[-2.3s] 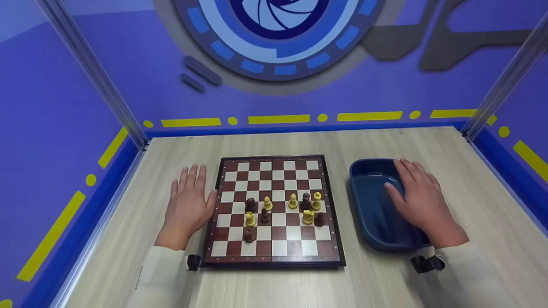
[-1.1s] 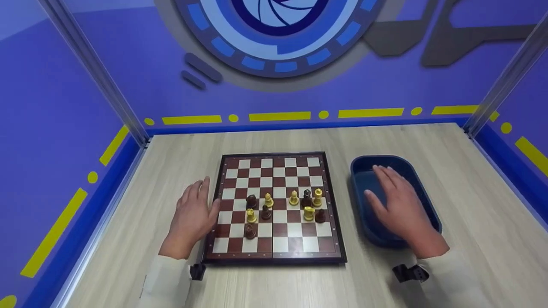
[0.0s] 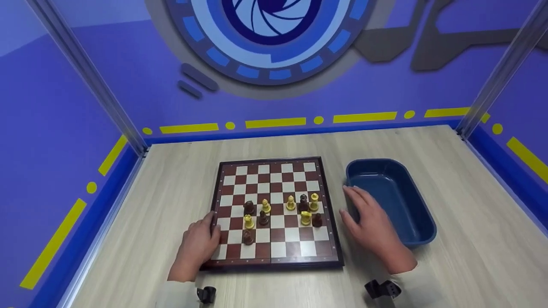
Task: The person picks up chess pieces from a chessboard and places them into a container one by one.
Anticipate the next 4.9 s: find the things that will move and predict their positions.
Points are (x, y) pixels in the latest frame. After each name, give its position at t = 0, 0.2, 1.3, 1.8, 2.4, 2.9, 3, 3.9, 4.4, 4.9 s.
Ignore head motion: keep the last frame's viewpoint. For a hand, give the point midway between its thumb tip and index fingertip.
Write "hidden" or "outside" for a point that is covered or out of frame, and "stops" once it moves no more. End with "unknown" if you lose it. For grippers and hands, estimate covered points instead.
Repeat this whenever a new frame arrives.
dark brown chess pawn: (317, 220) (317, 220) (317, 220) (317, 220) (316, 220) (317, 220) (317, 219) (329, 205) (344, 199) (357, 196)
right hand: (345, 201) (342, 201) (318, 214) (317, 219) (317, 220) (318, 220) (318, 219) (332, 206) (348, 198) (361, 192)

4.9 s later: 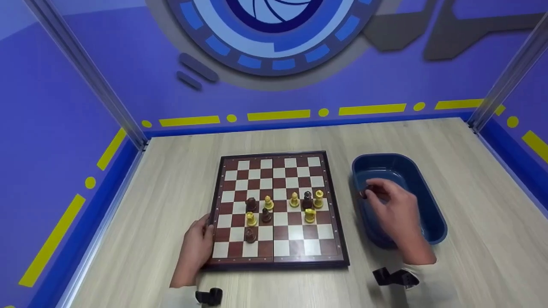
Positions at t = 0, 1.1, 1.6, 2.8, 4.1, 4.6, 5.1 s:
dark brown chess pawn: (364, 193) (378, 194) (365, 194) stops
right hand: (369, 190) (382, 190) (381, 190) (349, 197) (315, 212) (309, 216) (309, 216)

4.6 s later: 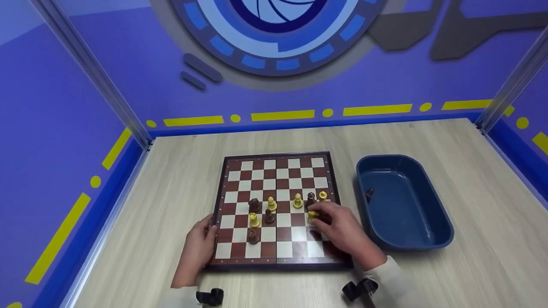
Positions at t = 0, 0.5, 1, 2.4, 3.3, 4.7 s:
cream chess knight: (313, 216) (312, 218) (314, 215) (349, 193) (375, 188) (380, 226)
right hand: (312, 217) (313, 217) (316, 213) (352, 192) (378, 187) (372, 191)

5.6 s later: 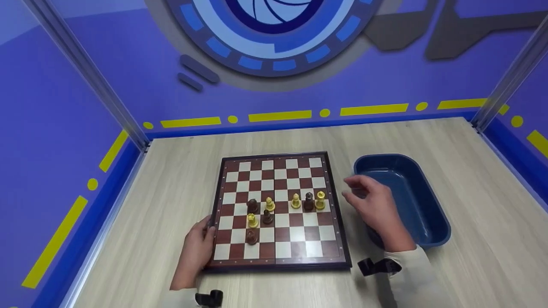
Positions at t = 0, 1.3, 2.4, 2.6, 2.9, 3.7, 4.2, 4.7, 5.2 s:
cream chess queen: (320, 200) (320, 200) (321, 199) (322, 195) (326, 193) (349, 186) (361, 183) (372, 181) (379, 183)
right hand: (348, 190) (324, 197) (323, 196) (325, 193) (327, 192) (350, 184) (364, 179) (374, 177) (380, 179)

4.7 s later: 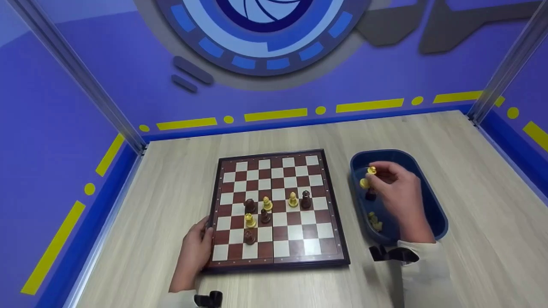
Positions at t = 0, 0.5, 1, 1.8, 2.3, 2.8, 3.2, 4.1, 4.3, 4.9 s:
cream chess queen: (367, 177) (374, 179) (381, 180) (388, 200) stops
right hand: (370, 173) (376, 175) (383, 176) (377, 174) (365, 177) (351, 181) (342, 184) (318, 193) (314, 196) (307, 199)

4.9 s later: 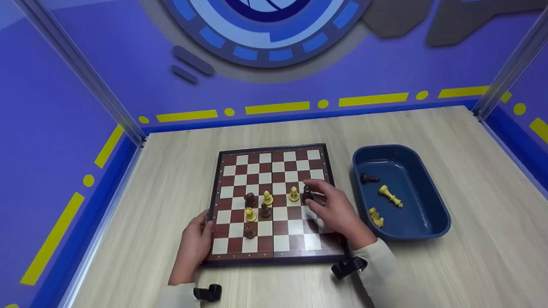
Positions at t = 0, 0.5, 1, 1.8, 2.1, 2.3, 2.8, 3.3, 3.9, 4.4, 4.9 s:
dark brown chess king: (307, 194) (306, 196) (308, 195) (315, 190) (320, 187) (325, 185) (340, 179) (352, 174) (366, 172) (370, 173) (371, 175)
right hand: (308, 194) (310, 196) (312, 192) (317, 188) (323, 184) (327, 182) (342, 176) (355, 170) (369, 167) (374, 167) (376, 170)

